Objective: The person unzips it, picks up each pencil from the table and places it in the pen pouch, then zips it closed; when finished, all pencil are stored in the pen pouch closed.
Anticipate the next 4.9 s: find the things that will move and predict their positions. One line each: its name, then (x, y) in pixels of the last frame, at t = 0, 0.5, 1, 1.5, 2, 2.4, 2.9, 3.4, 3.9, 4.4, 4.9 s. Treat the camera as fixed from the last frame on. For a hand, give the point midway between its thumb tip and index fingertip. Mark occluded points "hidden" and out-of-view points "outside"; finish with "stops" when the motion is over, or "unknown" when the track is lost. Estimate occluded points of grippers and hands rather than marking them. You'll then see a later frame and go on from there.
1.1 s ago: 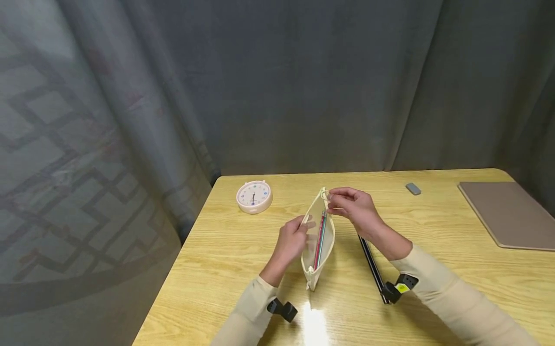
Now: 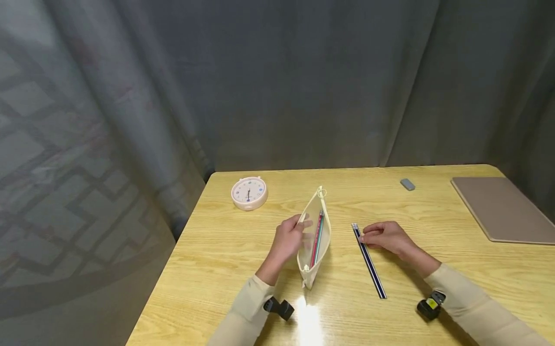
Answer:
dark striped pencil: (371, 261) (375, 262) (382, 259) (369, 242) (348, 230) (332, 219) (322, 226) (319, 240) stops
right hand: (367, 238) (370, 241) (376, 236) (370, 216) (351, 204) (340, 195) (332, 204) (344, 203) (369, 234) (365, 242) (369, 232)

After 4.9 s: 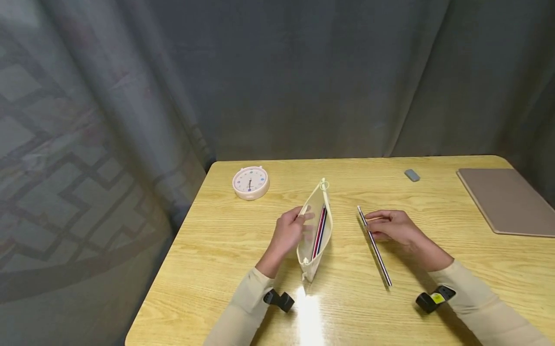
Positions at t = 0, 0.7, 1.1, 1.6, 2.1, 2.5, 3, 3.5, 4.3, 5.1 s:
cream mesh zipper pen pouch: (314, 231) (317, 231) (321, 232) (323, 231) (324, 231) (324, 231) (326, 231) (325, 232) (337, 242) (343, 249)
dark striped pencil: (375, 246) (362, 233) (346, 222) (332, 218) (328, 218) (326, 220) (327, 233) (327, 235) hidden hidden
left hand: (312, 213) (314, 212) (318, 212) (320, 212) (321, 212) (322, 212) (321, 212) (321, 213) (320, 204) (315, 198)
right hand: (371, 225) (363, 208) (349, 197) (339, 191) (339, 197) (337, 202) (343, 202) (348, 183) (336, 189) (331, 208)

